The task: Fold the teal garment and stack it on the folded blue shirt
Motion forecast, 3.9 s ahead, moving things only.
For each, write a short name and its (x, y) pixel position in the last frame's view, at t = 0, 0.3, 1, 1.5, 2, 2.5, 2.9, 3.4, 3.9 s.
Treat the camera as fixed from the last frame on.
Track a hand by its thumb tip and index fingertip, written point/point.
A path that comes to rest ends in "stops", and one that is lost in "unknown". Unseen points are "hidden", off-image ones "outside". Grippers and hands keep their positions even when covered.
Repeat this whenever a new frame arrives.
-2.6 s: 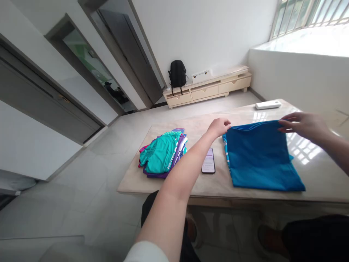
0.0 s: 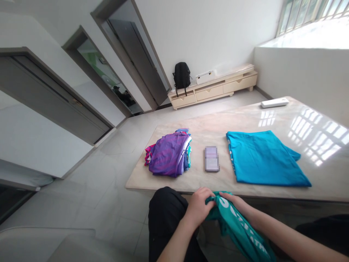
teal garment: (236, 227) (233, 229) (217, 219) (210, 224) (222, 193) (228, 230) (238, 223) (224, 221) (234, 213)
left hand: (217, 203)/(219, 200) (220, 200)/(218, 204) (216, 196)/(214, 205) (185, 196)/(185, 199) (181, 183)/(182, 182) (222, 205)/(226, 200) (224, 200)/(224, 204) (222, 200)/(223, 199) (219, 198)/(218, 202)

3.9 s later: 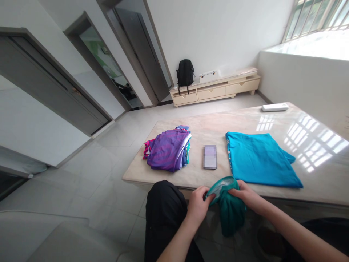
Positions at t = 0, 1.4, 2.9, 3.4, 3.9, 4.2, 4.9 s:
teal garment: (229, 205) (237, 208) (236, 260) (252, 249) outside outside (243, 234)
left hand: (215, 193)/(214, 196) (192, 185)/(194, 186) (183, 221)/(185, 222) (180, 218)/(179, 214) (200, 219)/(199, 223) (234, 238)/(224, 240) (243, 244)/(237, 229)
right hand: (226, 188)/(226, 192) (278, 191)/(254, 176) (341, 253)/(332, 230) (342, 250)/(335, 224) (292, 261)/outside (239, 247)/(245, 247) (247, 243)/(236, 233)

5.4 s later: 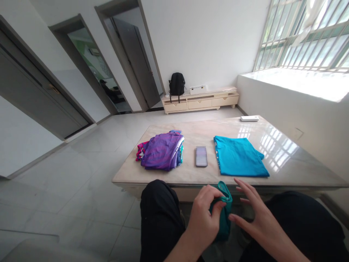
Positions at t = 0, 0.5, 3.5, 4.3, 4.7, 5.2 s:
teal garment: (224, 211) (222, 223) (233, 226) (232, 221) (232, 218) (230, 217)
left hand: (222, 201)/(225, 204) (212, 196)/(216, 196) (218, 201)/(248, 212) (222, 215)/(221, 206) (219, 207)/(216, 203) (218, 219)/(206, 192)
right hand: (231, 210)/(234, 181) (230, 206)/(233, 210) unknown

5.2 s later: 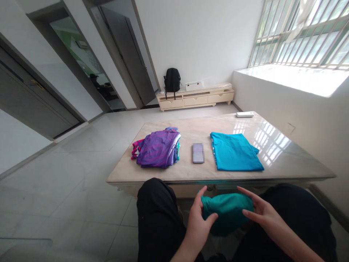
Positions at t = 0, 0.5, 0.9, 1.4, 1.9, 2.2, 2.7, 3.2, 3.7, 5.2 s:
teal garment: (227, 212) (227, 214) (225, 209) (224, 215) (227, 220) (229, 218) (242, 113) (238, 124) (234, 146) (232, 147)
left hand: (216, 214)/(203, 188) (216, 215)/(213, 199) (211, 212)/(210, 196) (207, 210)/(214, 201) (205, 212)/(213, 212) (210, 217)/(216, 219) (222, 89)/(223, 89) (228, 136)/(228, 136) (225, 167)/(227, 166) (168, 156)/(161, 152)
right hand: (243, 208)/(237, 188) (241, 205)/(236, 194) (238, 211)/(239, 192) (239, 209)/(236, 198) (242, 212)/(239, 206) (251, 221)/(241, 213) (258, 78)/(257, 77) (251, 136)/(247, 136) (247, 167)/(244, 167) (225, 160)/(228, 152)

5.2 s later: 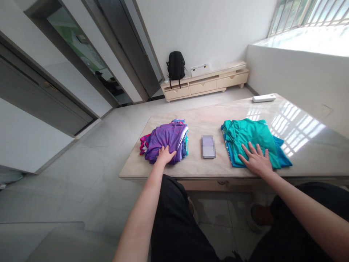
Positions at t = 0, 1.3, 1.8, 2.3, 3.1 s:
teal garment: (250, 140) (261, 135) stops
purple jersey: (165, 143) (233, 228) (234, 202) (231, 209) (223, 208)
left hand: (175, 151)/(168, 146) (225, 215)/(233, 211) (215, 176)/(218, 179) (207, 167)/(207, 172) (221, 180)/(220, 183)

